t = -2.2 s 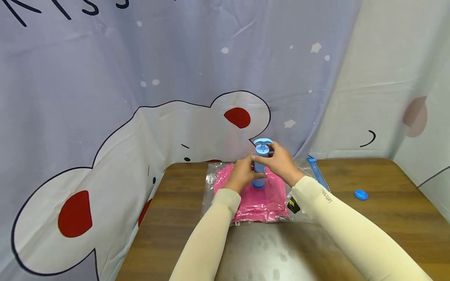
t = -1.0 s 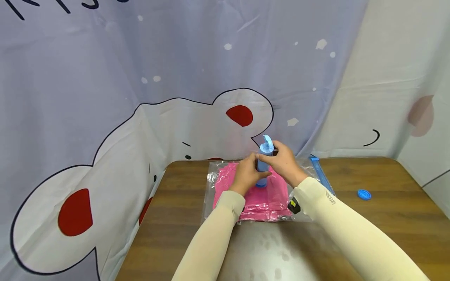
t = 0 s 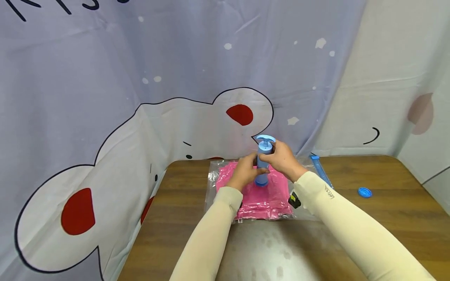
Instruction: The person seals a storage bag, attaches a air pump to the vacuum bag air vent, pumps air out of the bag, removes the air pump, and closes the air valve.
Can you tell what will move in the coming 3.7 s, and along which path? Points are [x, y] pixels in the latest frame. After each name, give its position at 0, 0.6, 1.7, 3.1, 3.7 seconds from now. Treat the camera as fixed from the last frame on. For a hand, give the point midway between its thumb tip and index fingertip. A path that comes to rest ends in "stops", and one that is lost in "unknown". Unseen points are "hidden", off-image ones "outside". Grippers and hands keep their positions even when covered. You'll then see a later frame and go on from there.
left hand: [263, 163] [262, 164] [261, 165] [258, 169] [227, 184]
right hand: [258, 151] [259, 150] [260, 151] [259, 160] [260, 160]

